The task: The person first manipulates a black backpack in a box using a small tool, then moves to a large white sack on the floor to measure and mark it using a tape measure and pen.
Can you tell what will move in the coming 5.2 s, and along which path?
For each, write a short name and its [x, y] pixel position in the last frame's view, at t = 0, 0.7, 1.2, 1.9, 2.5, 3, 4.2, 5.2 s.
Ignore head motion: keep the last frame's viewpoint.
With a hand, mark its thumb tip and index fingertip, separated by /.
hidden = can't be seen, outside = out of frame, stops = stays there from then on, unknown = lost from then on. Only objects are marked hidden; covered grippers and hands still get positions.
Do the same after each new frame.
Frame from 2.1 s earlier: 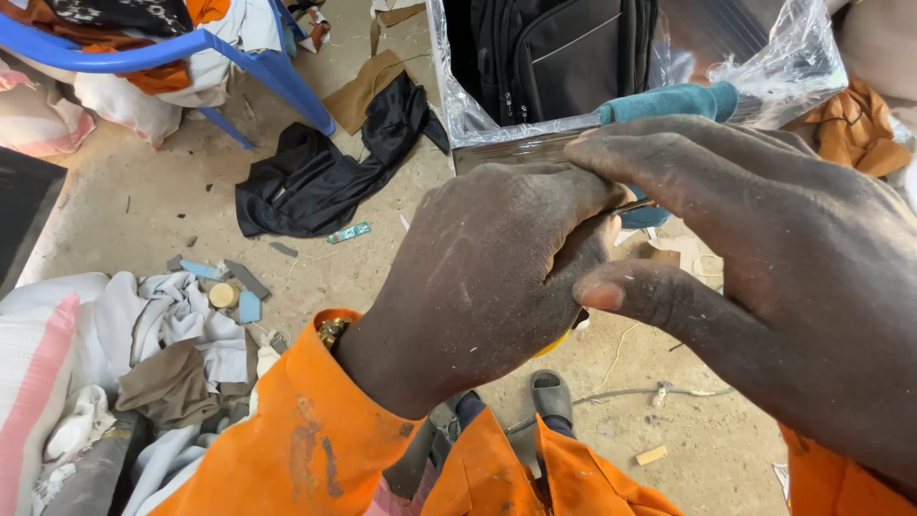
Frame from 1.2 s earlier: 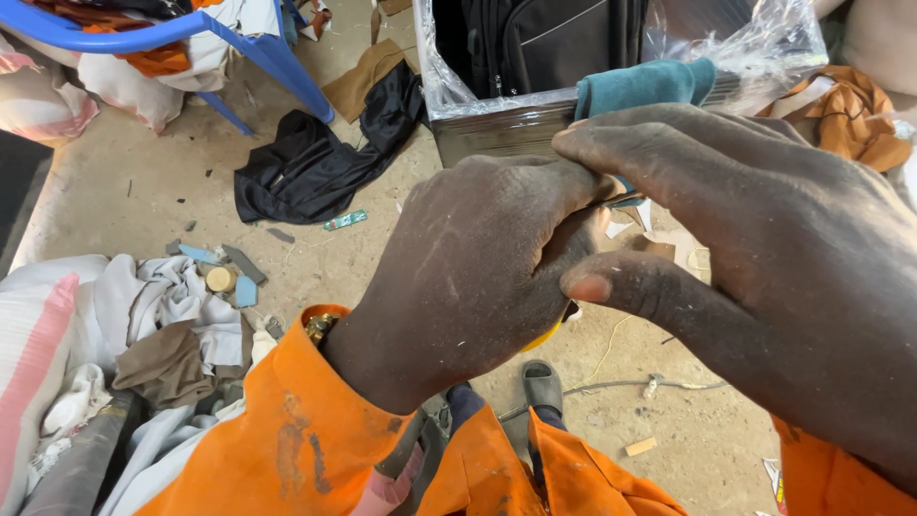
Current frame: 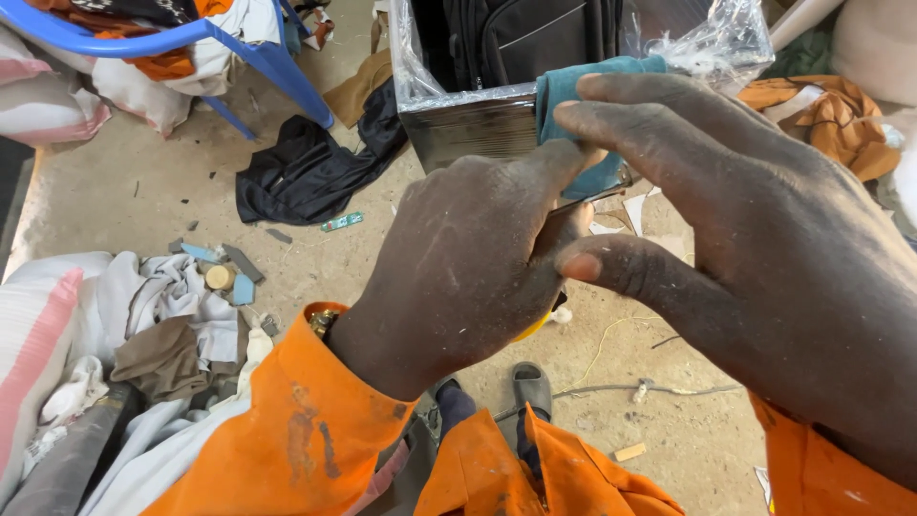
yellow tape measure: [532, 325] [480, 341] [465, 345] [451, 334] [399, 292] [195, 205] outside [136, 11]
left hand: [611, 237]/[598, 168] [530, 225]/[529, 164] [518, 232]/[524, 180] [486, 228]/[492, 212] [432, 209]/[428, 107] [253, 131]/[240, 160] outside outside
right hand: [561, 261]/[566, 104] [498, 273]/[495, 110] [485, 275]/[485, 116] [462, 264]/[462, 114] [418, 174]/[412, 164] [298, 73]/[292, 65] outside outside

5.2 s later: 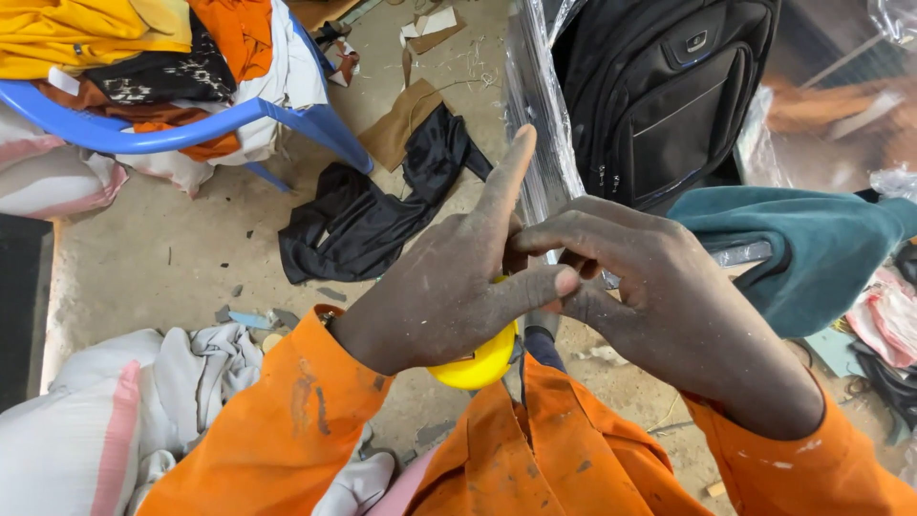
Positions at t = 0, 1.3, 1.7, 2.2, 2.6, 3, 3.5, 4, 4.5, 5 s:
yellow tape measure: [476, 358] [536, 281] [518, 297] [510, 316] [507, 381] [447, 451] [443, 502] [454, 510] outside outside
left hand: [577, 273]/[535, 130] [647, 196]/[563, 30] [645, 217]/[581, 56] [592, 202]/[527, 247] [602, 291]/[514, 315] [530, 365]/[462, 390] [533, 422]/[488, 442] [549, 431]/[480, 448] stops
right hand: [550, 294]/[513, 253] [582, 206]/[553, 203] [595, 206]/[595, 216] outside/[833, 13] [577, 305]/[568, 277] [603, 340]/[631, 331] [566, 402]/[577, 396] [565, 411]/[571, 413] [546, 436]/[544, 440] [551, 447]/[548, 444]

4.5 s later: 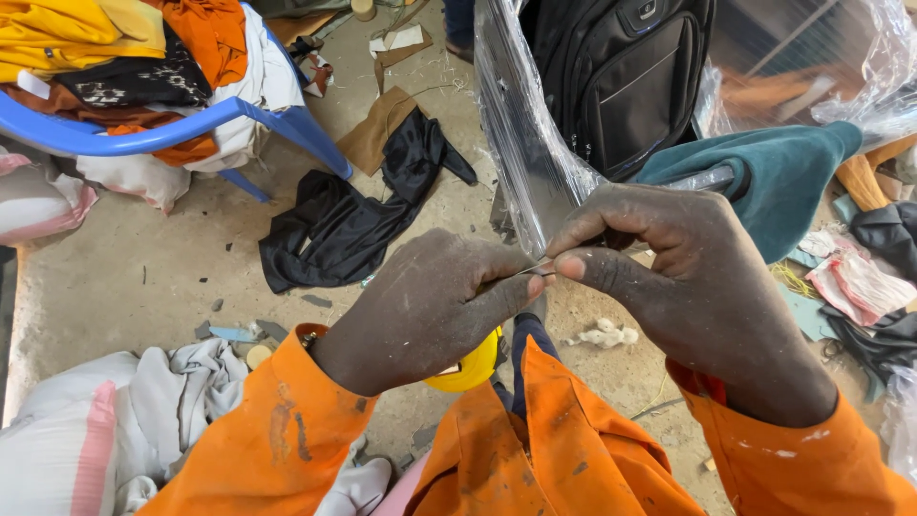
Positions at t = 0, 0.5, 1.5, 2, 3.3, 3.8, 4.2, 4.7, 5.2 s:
yellow tape measure: [467, 364] [471, 369] [485, 364] [495, 353] [904, 412] outside outside [916, 428] [916, 438]
left hand: [547, 276]/[482, 313] [548, 282]/[485, 314] [574, 274]/[524, 317] [566, 270]/[570, 290] [916, 306]/[885, 346] outside/[897, 327] outside/[905, 336] [902, 314]/[870, 372] [897, 317]/[866, 379]
right hand: [545, 252]/[544, 271] [551, 254]/[548, 274] [577, 249]/[566, 270] [789, 169]/[781, 131] outside outside outside outside outside

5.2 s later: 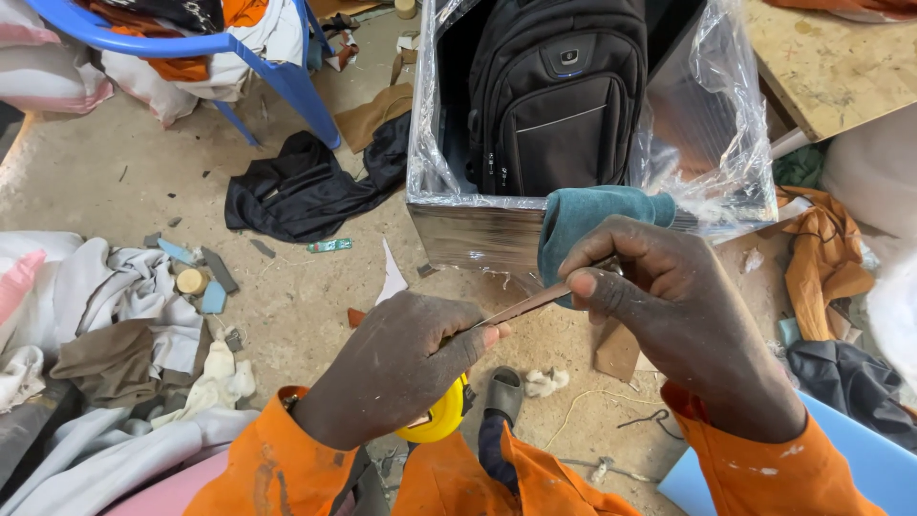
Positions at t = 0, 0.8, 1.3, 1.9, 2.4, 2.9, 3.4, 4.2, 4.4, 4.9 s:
yellow tape measure: [434, 416] outside outside outside outside outside outside outside outside outside
left hand: [498, 323]/[439, 362] [422, 436]/[380, 483] outside outside outside outside outside outside outside outside
right hand: [567, 272]/[575, 289] [476, 372]/[474, 374] outside outside outside outside outside outside outside outside

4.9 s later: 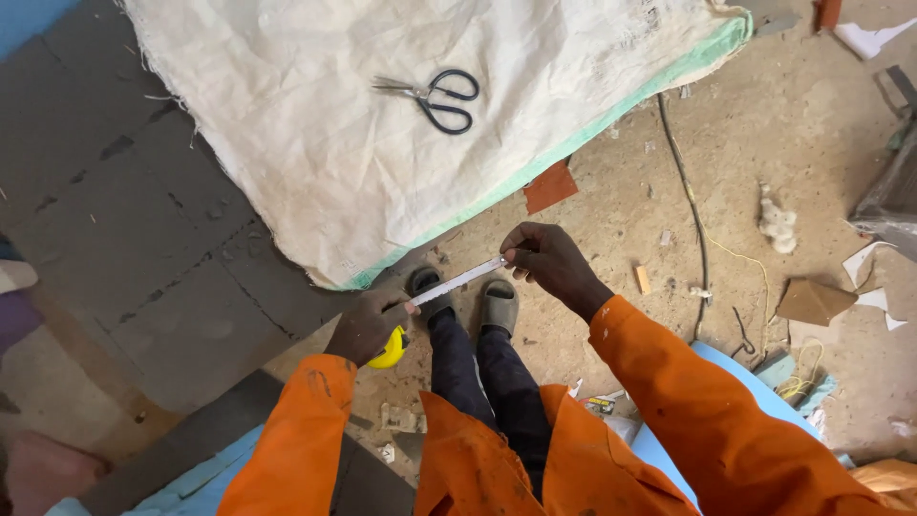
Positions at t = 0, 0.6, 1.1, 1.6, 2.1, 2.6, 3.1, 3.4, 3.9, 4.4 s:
yellow tape measure: [387, 348] [425, 338] [407, 321] [402, 322] [416, 316] [418, 307] [330, 328] [293, 294] [263, 282] [277, 285]
left hand: [409, 306]/[409, 320] [460, 294]/[457, 301] [441, 281]/[440, 286] [435, 284]/[434, 293] [453, 276]/[448, 280] [454, 273]/[450, 279] [351, 288]/[356, 299] [305, 259]/[308, 269] [270, 252]/[274, 258] [281, 253]/[282, 257]
right hand: [504, 253]/[502, 251] [537, 258]/[536, 257] [558, 233]/[555, 230] [550, 234]/[545, 232] [566, 235]/[560, 234] [572, 237]/[567, 236] [435, 239]/[438, 233] [376, 213]/[378, 206] [362, 202]/[360, 198] [351, 256]/[348, 246]

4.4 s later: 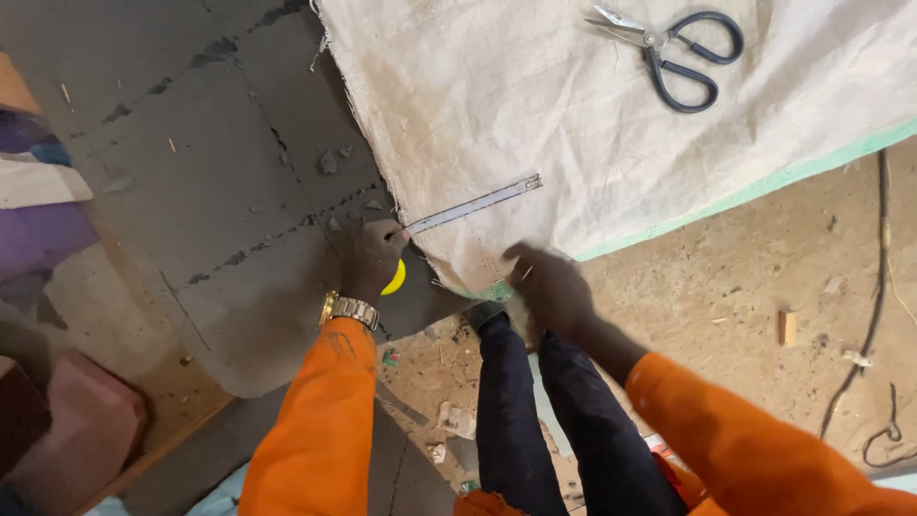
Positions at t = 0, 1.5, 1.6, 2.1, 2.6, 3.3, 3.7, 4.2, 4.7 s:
yellow tape measure: [393, 277] [397, 279] [400, 279] [397, 277] [401, 281] [395, 303] [401, 306] [406, 308] [408, 311]
left hand: [404, 236]/[403, 241] [418, 234]/[411, 236] [416, 235]/[410, 237] [418, 234]/[411, 239] [430, 239]/[412, 247] [427, 265]/[410, 264] [429, 269]/[417, 270] [428, 269]/[423, 273] [428, 272]/[423, 276]
right hand: [515, 266]/[508, 249] [458, 253]/[470, 192] [444, 208]/[476, 140] [463, 230]/[486, 160] [631, 229]/[670, 179] [590, 276]/[606, 232] [587, 266]/[600, 225] [613, 271]/[620, 230] [657, 264]/[667, 227]

